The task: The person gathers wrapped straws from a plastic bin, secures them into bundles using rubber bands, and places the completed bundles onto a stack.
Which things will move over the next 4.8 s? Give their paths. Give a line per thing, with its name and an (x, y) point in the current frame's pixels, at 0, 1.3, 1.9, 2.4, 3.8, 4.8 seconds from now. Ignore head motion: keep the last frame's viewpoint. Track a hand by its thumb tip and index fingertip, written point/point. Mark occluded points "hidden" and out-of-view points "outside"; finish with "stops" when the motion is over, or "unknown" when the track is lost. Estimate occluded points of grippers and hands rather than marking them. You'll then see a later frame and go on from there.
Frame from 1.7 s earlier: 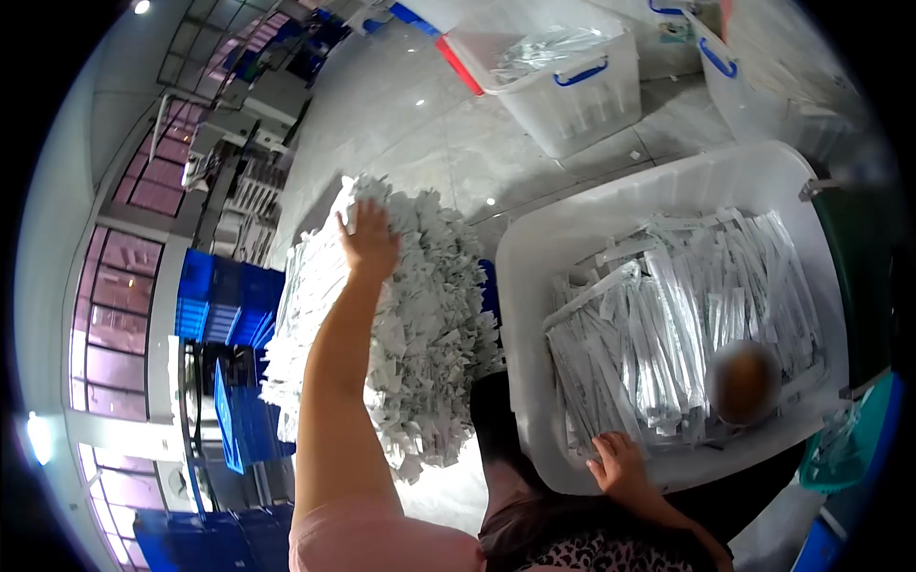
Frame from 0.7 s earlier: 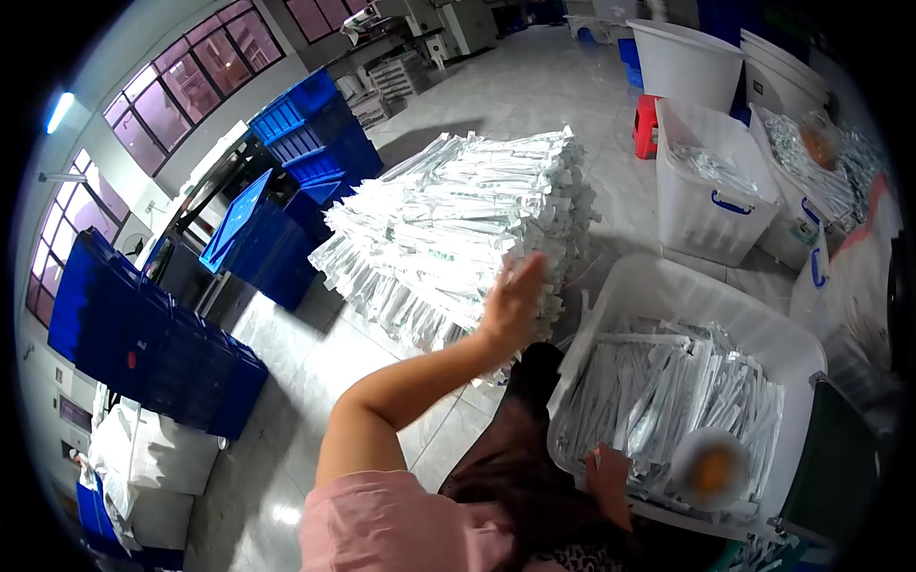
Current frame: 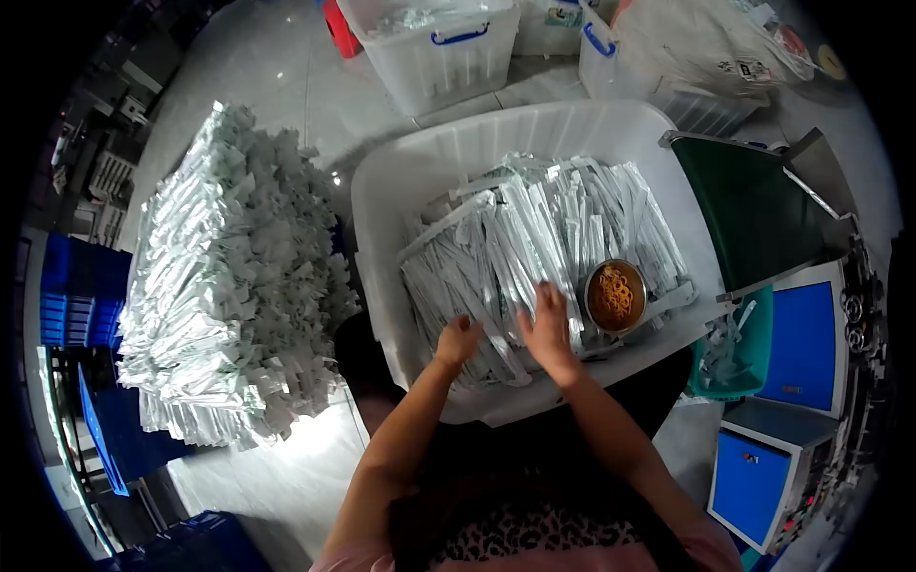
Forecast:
bundle of white wrapped straws: (527, 257) (521, 281) (442, 296) (435, 343) (473, 359) (502, 359)
left hand: (478, 324)/(470, 319) (489, 284)/(494, 302) (440, 280)/(448, 269) (453, 322)/(461, 324) (473, 341)/(504, 328) (482, 382)/(533, 367)
right hand: (522, 313)/(537, 285) (520, 298)/(520, 299) (522, 290)/(544, 279) (529, 294)/(548, 289) (504, 393)/(515, 402) (521, 182)/(500, 189)

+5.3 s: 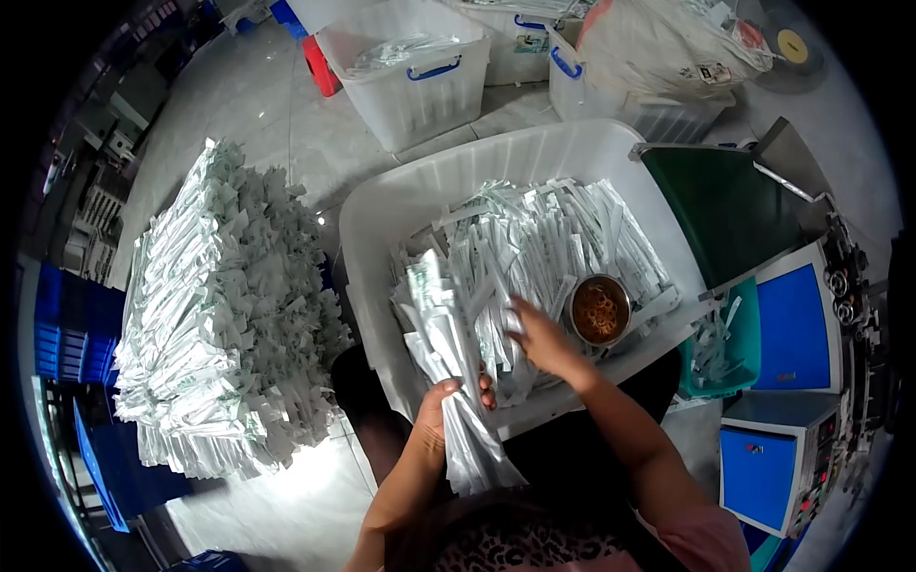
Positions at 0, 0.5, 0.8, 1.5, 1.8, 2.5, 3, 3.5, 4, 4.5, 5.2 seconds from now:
bundle of white wrapped straws: (455, 375) (496, 388) (461, 379) (427, 382) (433, 384) (467, 392) (449, 397) (411, 404) (411, 400) (420, 409) (455, 374)
left hand: (452, 385)/(483, 367) (491, 381)/(525, 368) (447, 350)/(464, 334) (413, 355)/(420, 336) (417, 353)/(426, 330) (467, 366)/(476, 351) (458, 392)/(465, 363) (398, 383)/(411, 359) (399, 381)/(413, 360) (409, 385)/(422, 363) (473, 370)/(481, 336)
right hand: (507, 328)/(501, 304) (471, 320)/(468, 315) (457, 337)/(472, 296) (531, 324)/(532, 320) (516, 332)/(521, 337) (491, 401)/(503, 369) (461, 305)/(458, 327) (468, 353)/(487, 352) (466, 362)/(458, 363) (493, 350)/(489, 361) (603, 303)/(605, 301)

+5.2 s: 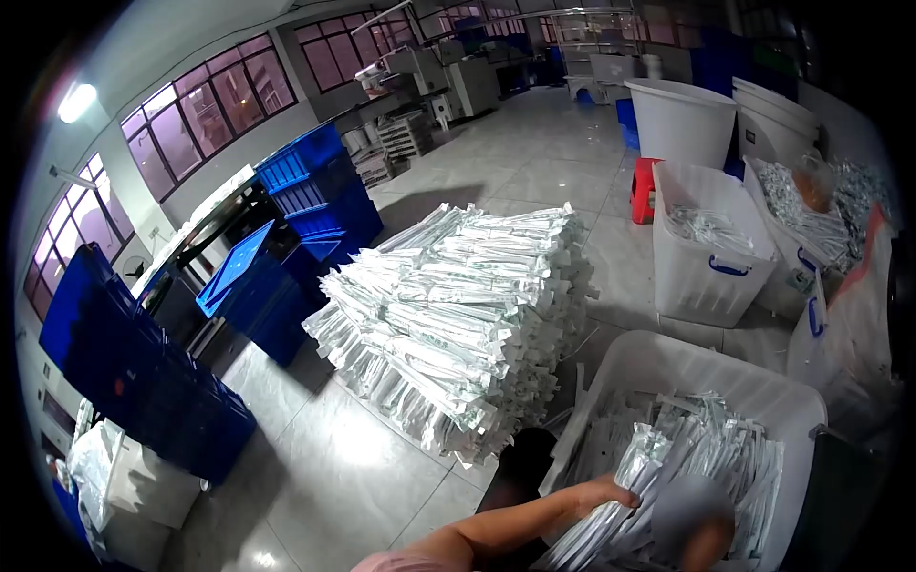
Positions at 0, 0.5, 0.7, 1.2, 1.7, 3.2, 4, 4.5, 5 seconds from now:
bundle of white wrapped straws: (618, 500) (639, 523) (642, 523) (603, 514) (633, 527) hidden hidden hidden hidden
bundle of white wrapped straws: hidden hidden hidden hidden hidden hidden (648, 468) (635, 483) (616, 507)
left hand: (635, 506)/(650, 491) (661, 533)/(679, 508) (637, 556)/(672, 523) (613, 521)/(634, 517) (638, 551)/(658, 538) (341, 297)/(327, 284) (616, 498)/(623, 494) (613, 465)/(607, 470) (626, 491)/(645, 495)
right hand: (711, 535)/(712, 536) (677, 520)/(683, 516) (710, 478)/(711, 475) (658, 487)/(684, 448) (649, 512)/(661, 462) (642, 516)/(664, 508) (632, 481)/(660, 480) (624, 482)/(640, 475) (653, 474)/(669, 470)

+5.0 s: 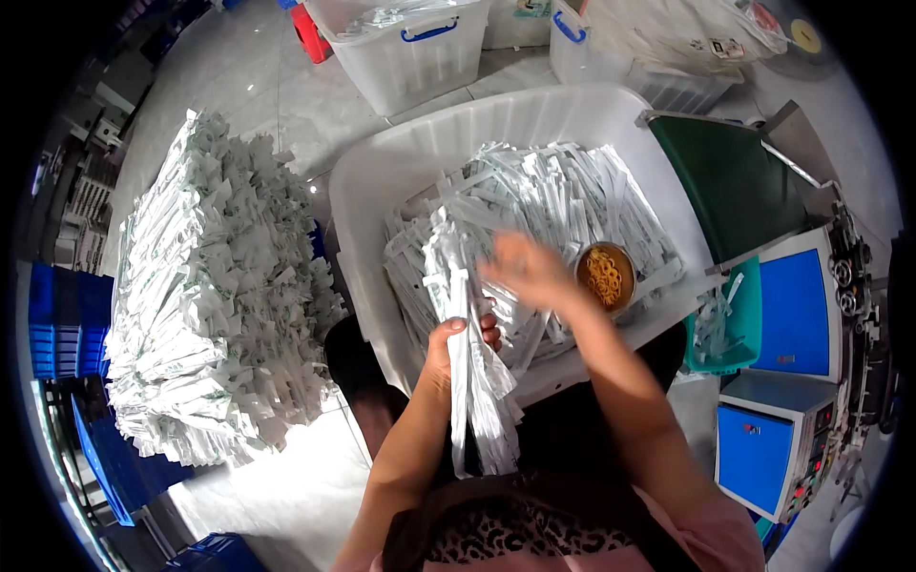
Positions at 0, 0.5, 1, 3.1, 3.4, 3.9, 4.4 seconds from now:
bundle of white wrapped straws: (468, 343) (478, 371) (413, 357) hidden (582, 416) (481, 363) (447, 362)
left hand: (460, 322)/(490, 303) (470, 355)/(500, 335) (400, 345)/(407, 314) (666, 415)/(666, 387) (598, 416)/(626, 382) (483, 352)/(488, 323) (449, 348)/(452, 323)
right hand: (472, 283)/(492, 258) (443, 269)/(441, 282) (477, 319)/(487, 307) (605, 278)/(672, 208) (571, 321)/(559, 307) (588, 269)/(588, 263) (598, 285)/(601, 285)

